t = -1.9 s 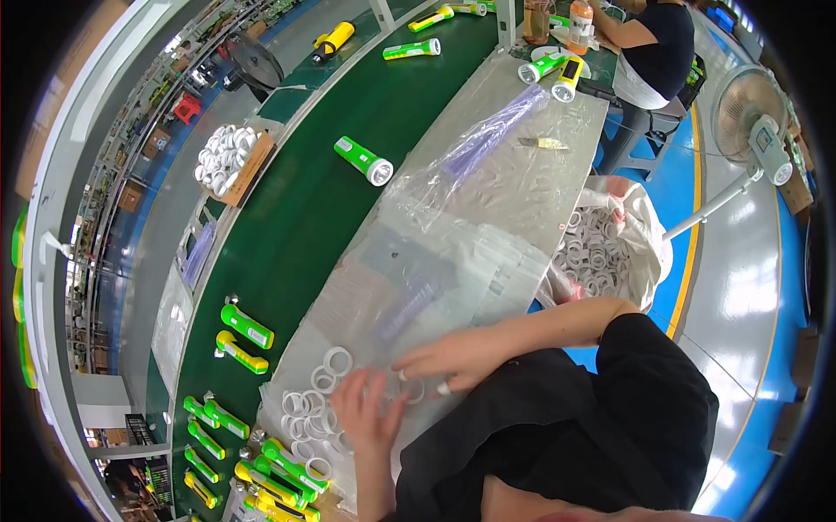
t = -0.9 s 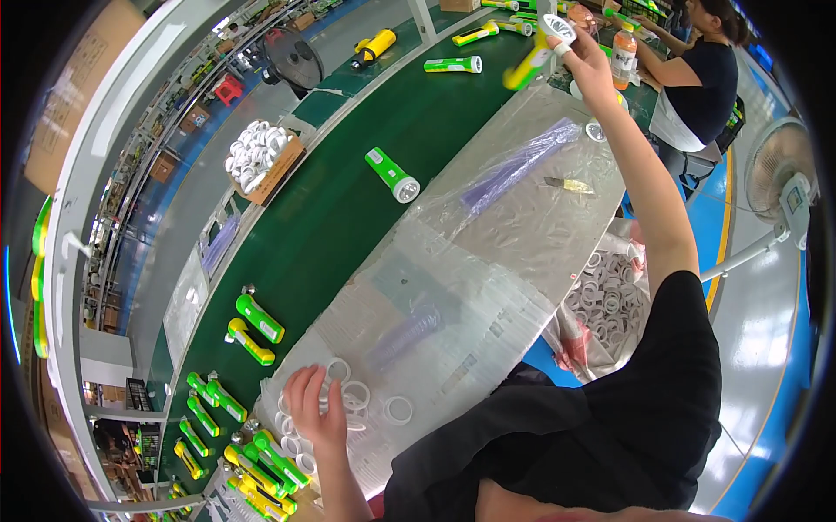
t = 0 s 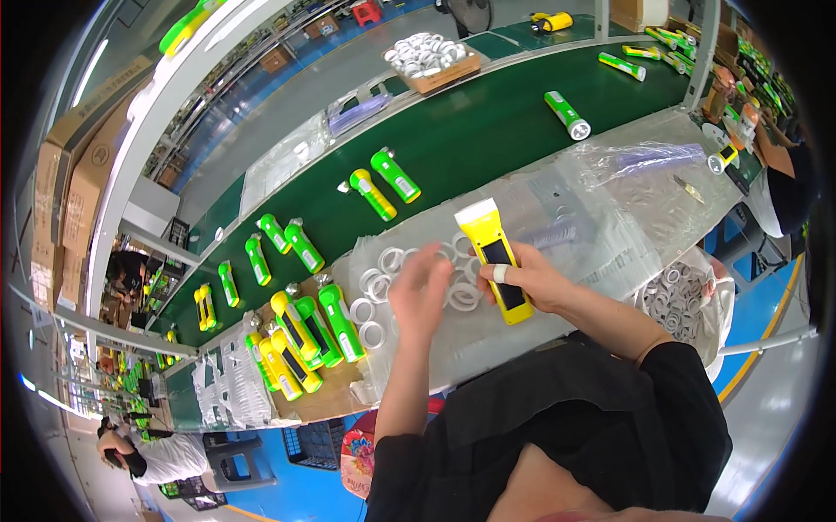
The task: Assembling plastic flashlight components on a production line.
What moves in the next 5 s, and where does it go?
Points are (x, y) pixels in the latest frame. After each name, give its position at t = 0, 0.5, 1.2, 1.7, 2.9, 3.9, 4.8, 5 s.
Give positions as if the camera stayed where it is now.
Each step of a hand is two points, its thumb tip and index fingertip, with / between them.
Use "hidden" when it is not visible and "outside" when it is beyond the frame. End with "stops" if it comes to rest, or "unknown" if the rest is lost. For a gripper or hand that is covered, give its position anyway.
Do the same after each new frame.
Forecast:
green and yellow flashlight: (496, 261) (457, 293) (481, 268) (480, 280) (486, 262) (493, 284) (514, 264) (513, 264)
left hand: (445, 263)/(433, 239) (455, 277)/(466, 236) (510, 280)/(490, 235) (483, 271)/(489, 245) (480, 245)/(457, 210) (497, 255)/(499, 240) (412, 219)/(483, 215) (416, 219)/(483, 215)
right hand: (484, 267)/(477, 262) (469, 334)/(468, 307) (481, 293)/(479, 249) (479, 306)/(475, 265) (498, 265)/(481, 265) (490, 321)/(488, 310) (535, 239)/(497, 270) (534, 241)/(496, 272)

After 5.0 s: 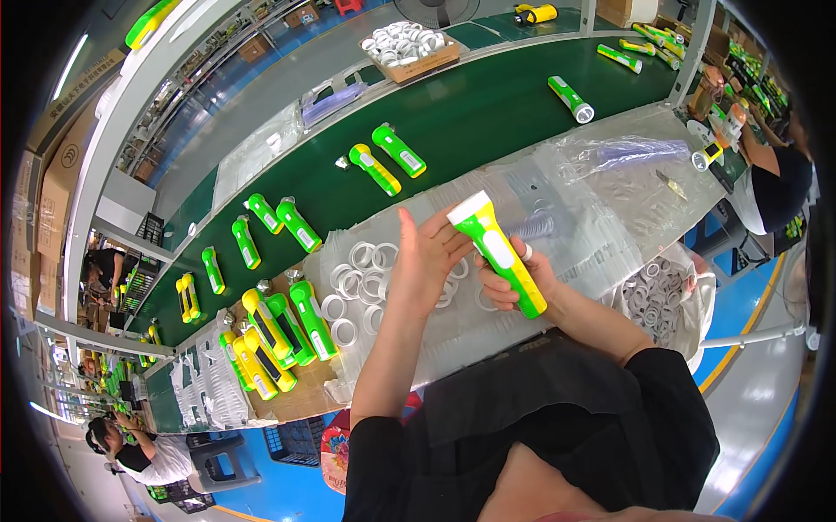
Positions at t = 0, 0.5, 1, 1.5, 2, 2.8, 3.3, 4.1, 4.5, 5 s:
green and yellow flashlight: (500, 254) (495, 258) (509, 249) (489, 257) (480, 259) (317, 196) (339, 184) stops
green and yellow flashlight: (707, 155) (707, 155) (707, 155) (707, 155) (707, 155) (708, 150) (712, 131) (434, 280) (433, 288) (410, 367)
white plastic ring: (699, 161) (699, 161) (699, 161) (699, 161) (699, 161) (712, 162) (719, 163) (441, 214) (416, 237) (399, 341)
left hand: (396, 206)/(465, 203) (448, 219)/(463, 199) (450, 214)/(460, 199) (436, 211)/(456, 198) (438, 227)/(450, 203) (324, 210)/(316, 199) (402, 196)/(400, 168) (445, 293)/(461, 287) (413, 277)/(429, 271) (427, 353)/(455, 299)
right hand: (519, 230)/(479, 262) (499, 253)/(480, 262) (523, 223)/(475, 256) (485, 252)/(477, 261) (477, 265)/(473, 260) (684, 152)/(702, 148) (729, 158)/(718, 154) (445, 265)/(434, 244) (441, 277)/(451, 254) (442, 372)/(434, 343)

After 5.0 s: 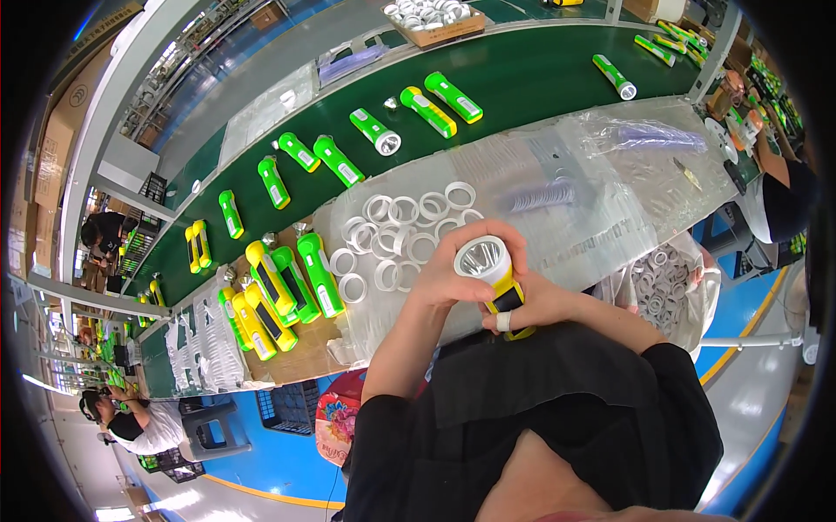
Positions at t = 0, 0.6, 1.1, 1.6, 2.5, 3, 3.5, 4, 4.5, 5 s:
green and yellow flashlight: (499, 284) (484, 256) (481, 245) (479, 257) (492, 253) (509, 236) (516, 271) (529, 275) (573, 205) (588, 194)
white plastic ring: (482, 260) (479, 250) (475, 238) (450, 218) (464, 221) (473, 212) (472, 242) (473, 239) (562, 206) (523, 143)
left hand: (489, 290)/(514, 239) (513, 252)/(493, 219) (499, 245)/(498, 212) (460, 224)/(483, 207) (472, 227)/(488, 215) (476, 243)/(495, 220) (460, 277)/(494, 241) (438, 278)/(485, 251) (550, 255)/(553, 208) (513, 166)/(486, 148)
right hand: (487, 322)/(476, 294) (479, 269)/(478, 224) (475, 272)/(475, 227) (482, 291)/(470, 278) (478, 300)/(479, 295) (492, 315)/(477, 287) (489, 332)/(470, 300) (511, 319)/(487, 318) (520, 260)/(516, 215) (521, 239)/(533, 204)

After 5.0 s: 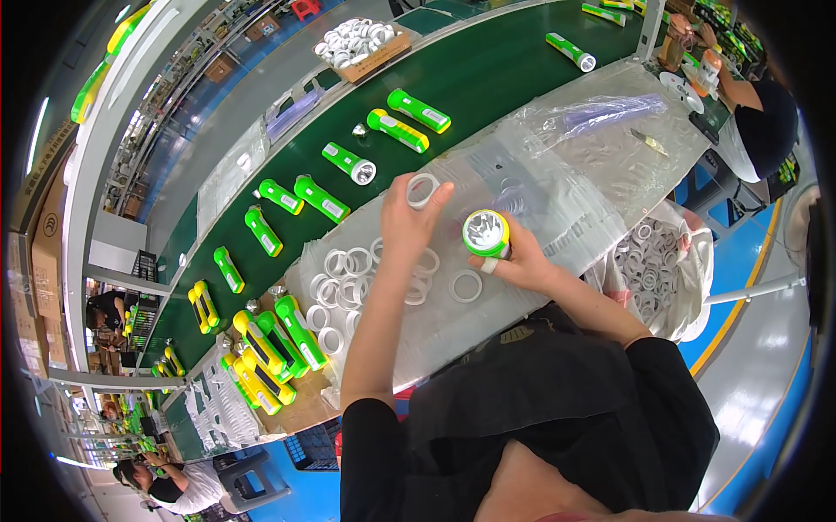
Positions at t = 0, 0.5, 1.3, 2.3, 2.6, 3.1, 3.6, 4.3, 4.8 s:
green and yellow flashlight: (487, 238) (503, 233) (478, 237) (482, 247) (483, 242) (481, 246) (481, 245) (436, 266) (347, 246)
white plastic ring: (422, 191) (413, 231) (450, 231) (483, 218) (484, 211) (485, 209) (483, 202) (415, 236) (313, 214)
left hand: (449, 191)/(420, 178) (441, 240)/(424, 210) (468, 261)/(454, 235) (500, 247)/(472, 223) (501, 240)/(474, 218) (506, 233)/(474, 209) (499, 230)/(471, 206) (436, 243)/(415, 227) (282, 212)/(312, 190)
right hand: (471, 264)/(477, 224) (493, 249)/(490, 203) (465, 246)/(462, 205) (508, 229)/(484, 215) (495, 230)/(498, 197) (484, 232)/(494, 196) (485, 218)/(507, 180) (442, 299)/(444, 277) (360, 278)/(361, 266)

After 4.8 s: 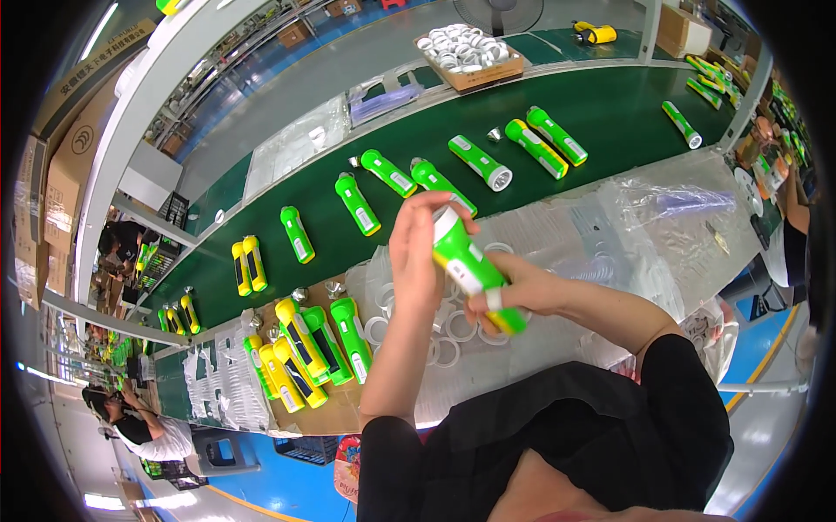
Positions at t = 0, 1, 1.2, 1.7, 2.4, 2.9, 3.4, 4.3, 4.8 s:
green and yellow flashlight: (475, 270) (533, 313) (522, 324) (524, 340) (516, 318) (516, 336) (513, 394) (490, 308) (332, 225)
white plastic ring: (444, 223) (513, 265) (501, 278) (504, 306) (513, 309) (507, 323) (499, 372) (464, 294) (335, 248)
left hand: (419, 212)/(450, 197) (480, 239)/(500, 221) (492, 254)/(513, 242) (524, 304)/(528, 277) (535, 294)/(515, 269) (516, 313)/(518, 273) (508, 404)/(534, 353) (462, 282)/(462, 263) (332, 238)/(314, 228)
right hand: (479, 307)/(470, 291) (550, 278)/(500, 298) (522, 319)/(498, 311) (511, 350)/(499, 325) (492, 317)/(507, 270) (496, 332)/(501, 280) (513, 416)/(498, 403) (486, 318)/(489, 298) (534, 143)/(544, 125)

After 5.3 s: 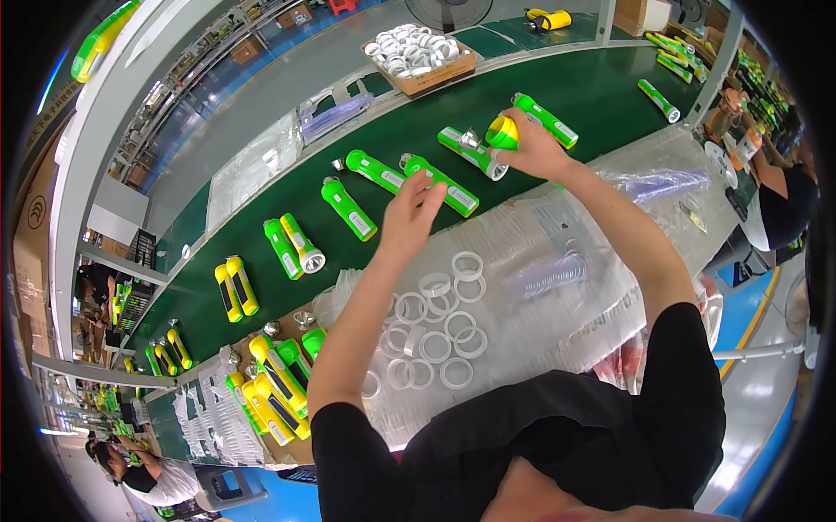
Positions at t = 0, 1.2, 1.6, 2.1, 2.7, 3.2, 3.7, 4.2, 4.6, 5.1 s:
green and yellow flashlight: (504, 134) (607, 403) (606, 380) (566, 419) (553, 386) (555, 371) (560, 396) (557, 389) (545, 383) (536, 388)
white plastic ring: (468, 266) (468, 266) (468, 266) (468, 266) (469, 264) (491, 295) (515, 299) (539, 295) (533, 287) (526, 290)
left hand: (438, 188)/(424, 172) (520, 294)/(507, 260) (533, 312)/(530, 272) (521, 351)/(537, 322) (478, 271)/(460, 244) (496, 326)/(493, 302) (514, 329)/(512, 300) (548, 320)/(530, 292) (548, 310)/(529, 284) (538, 309)/(519, 288)
right hand: (496, 153)/(506, 116) (572, 334)/(555, 313) (562, 325)/(547, 306) (527, 349)/(507, 327) (532, 315)/(508, 284) (499, 311)/(488, 278) (531, 312)/(526, 273) (558, 312)/(542, 284) (533, 307)/(548, 262) (533, 308)/(518, 251)

